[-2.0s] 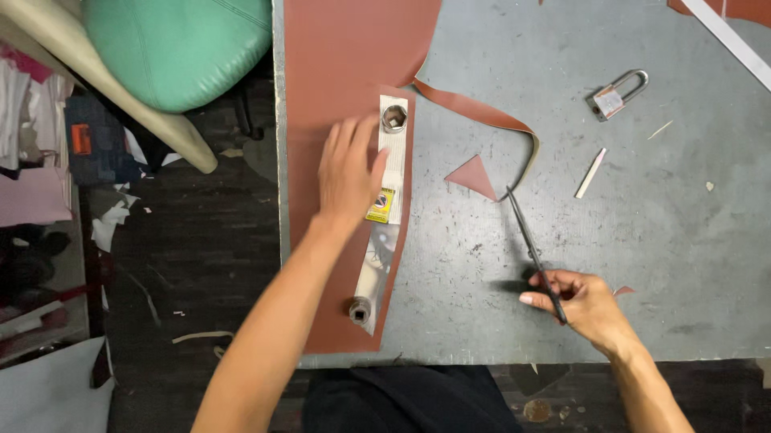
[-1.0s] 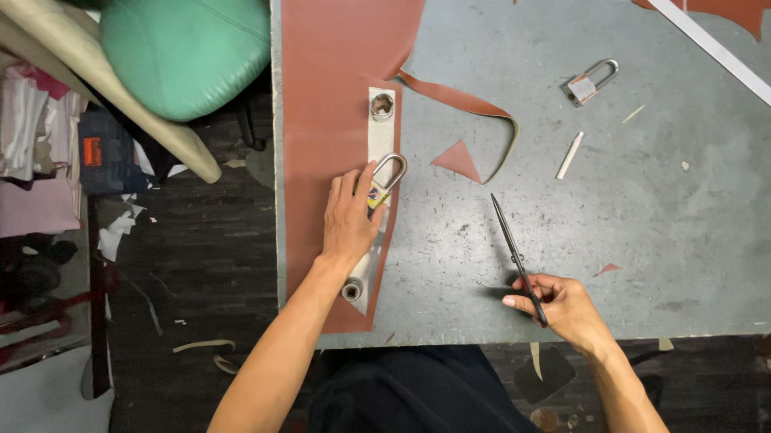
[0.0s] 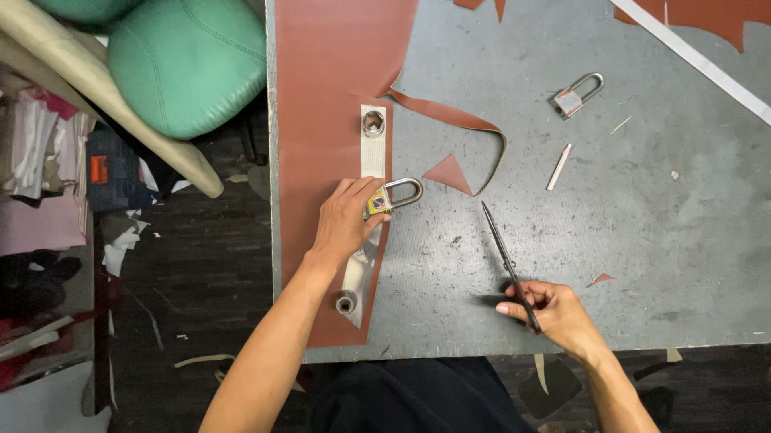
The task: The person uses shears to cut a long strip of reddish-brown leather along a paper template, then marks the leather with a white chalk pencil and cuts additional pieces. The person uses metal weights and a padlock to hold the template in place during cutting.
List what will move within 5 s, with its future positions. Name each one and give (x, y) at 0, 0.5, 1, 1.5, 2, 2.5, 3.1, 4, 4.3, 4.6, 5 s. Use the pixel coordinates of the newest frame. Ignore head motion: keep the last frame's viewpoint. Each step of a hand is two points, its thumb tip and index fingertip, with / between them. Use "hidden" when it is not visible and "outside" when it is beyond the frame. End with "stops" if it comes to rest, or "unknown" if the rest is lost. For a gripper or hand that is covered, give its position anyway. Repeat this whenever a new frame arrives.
shears with red and black handles: (510, 267) (492, 321) (453, 388) (442, 387) (437, 387) (439, 389) (432, 384) (413, 373) (408, 371) (406, 371) (401, 368)
left hand: (387, 220)/(383, 179) (338, 215)/(340, 198) (346, 317)/(349, 289) (343, 328)/(334, 317) (348, 337)/(335, 328) (347, 340)/(334, 332) (347, 341)/(333, 335) (346, 345)/(331, 339) stops
right hand: (500, 308)/(508, 300) (485, 366)/(493, 354) outside/(463, 417) outside/(455, 417) outside/(450, 417) outside/(454, 421) outside/(444, 415) (416, 429)/(425, 406) (411, 427)/(420, 402) (404, 424)/(415, 403) (398, 422)/(410, 402)

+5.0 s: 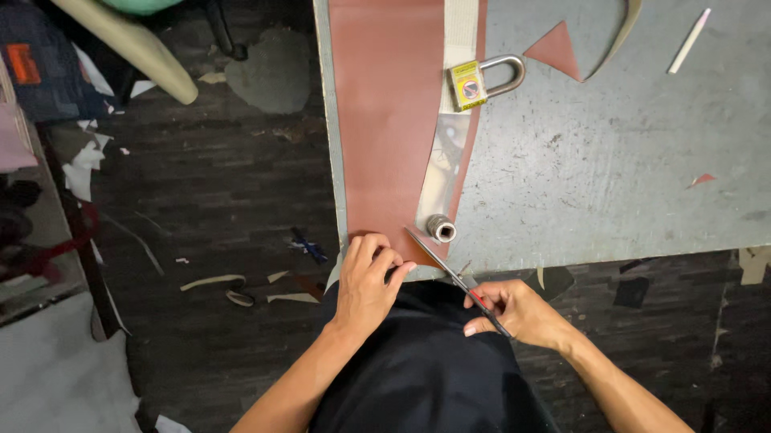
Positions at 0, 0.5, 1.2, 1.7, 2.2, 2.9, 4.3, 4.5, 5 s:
shears with red and black handles: (461, 283) (457, 283) (393, 318) (384, 306) (396, 295) (396, 287) (406, 250) (408, 243) (414, 233)
left hand: (411, 267)/(396, 263) (408, 262)/(394, 255) (384, 253)/(388, 238) (385, 251)/(388, 235) (389, 247)/(392, 231) (386, 249)/(389, 233) (374, 268)/(384, 240) (372, 270)/(383, 240) (382, 257)/(384, 241)
right hand: (466, 332)/(472, 313) (459, 334)/(466, 316) (364, 361)/(374, 347) (351, 345)/(364, 339) (365, 329)/(376, 324) (365, 322)/(377, 316) (377, 290)/(387, 286) (379, 285)/(387, 280) (386, 273)/(395, 272)

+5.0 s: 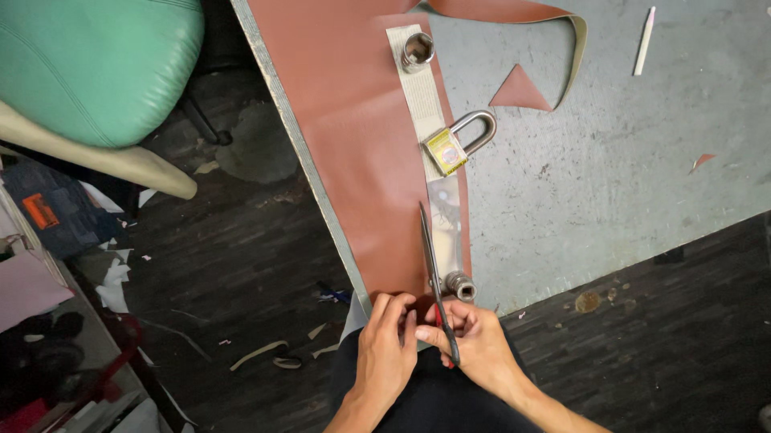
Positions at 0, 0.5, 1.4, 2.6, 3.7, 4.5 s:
shears with red and black handles: (436, 283) (438, 273) (440, 251) (434, 214) (424, 168) (417, 137)
right hand: (421, 331)/(429, 325) (426, 320)/(432, 315) (430, 298)/(435, 295) (425, 263)/(432, 255) (418, 222)/(424, 217) (412, 191)/(420, 191)

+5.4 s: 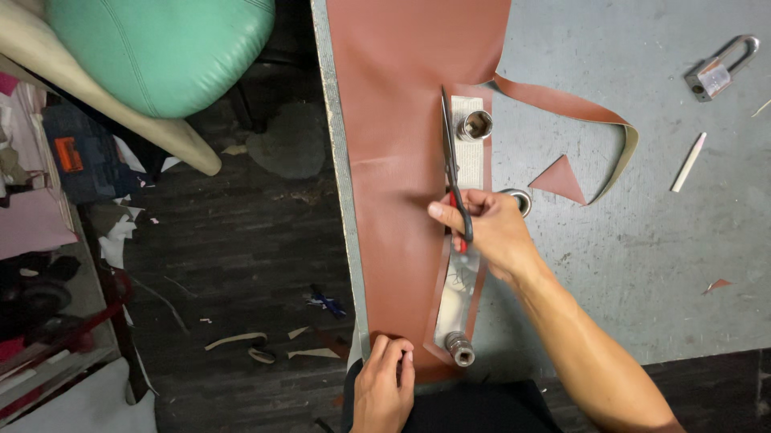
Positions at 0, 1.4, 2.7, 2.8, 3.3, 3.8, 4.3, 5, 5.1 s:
shears with red and black handles: (452, 171) (633, 178) (654, 214) stops
small metal socket weight: (459, 350) (491, 319) (576, 279) stops
large metal socket weight: (476, 126) (476, 126) (588, 147) stops
long paper template: (464, 241) (464, 241) (467, 213) (466, 211) outside (536, 269) (506, 218) (492, 253) (492, 253)
cut reddish-brown leather strip: (470, 235) (470, 235) (468, 200) (470, 200) outside (512, 265) (475, 212) (470, 234) (470, 234)
white chalk pencil: (689, 162) (689, 162) (689, 162) (689, 162) (689, 162) (689, 162) (706, 145) (540, 309) (527, 316)
left hand: (408, 356)/(407, 349) (504, 323)/(486, 298) (456, 287)/(450, 271) (450, 285)/(447, 266) outside/(580, 372) (491, 200)/(444, 156) (517, 268)/(498, 237) (487, 332)/(483, 302) (486, 336)/(482, 302)
right hand: (434, 209)/(441, 213) (605, 225)/(648, 198) (558, 113)/(563, 84) (617, 97)/(632, 68) (718, 184)/(735, 171) (670, 189)/(673, 180) (690, 150)/(716, 125) (528, 315)/(522, 308) (517, 324)/(510, 314)

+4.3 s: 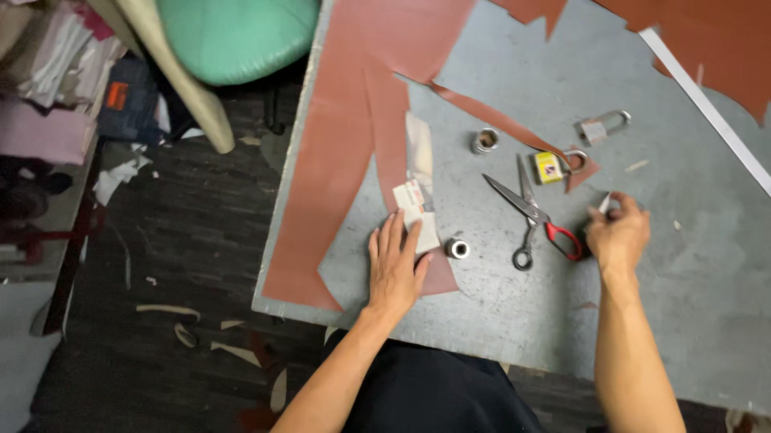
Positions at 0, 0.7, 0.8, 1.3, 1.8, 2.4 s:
long paper template: (418, 186) (401, 217) stops
cut reddish-brown leather strip: (395, 174) (386, 190) stops
white chalk pencil: (605, 203) (440, 306) (424, 307) (419, 309) (424, 298) (432, 300)
left hand: (429, 259)/(417, 221) (383, 305)/(386, 269) (382, 310)/(385, 270) (388, 317)/(391, 266) stops
right hand: (591, 203)/(611, 186) (426, 305)/(424, 300) (413, 309)/(411, 299) (410, 317)/(404, 308) (413, 308)/(407, 298) (423, 299)/(421, 292)

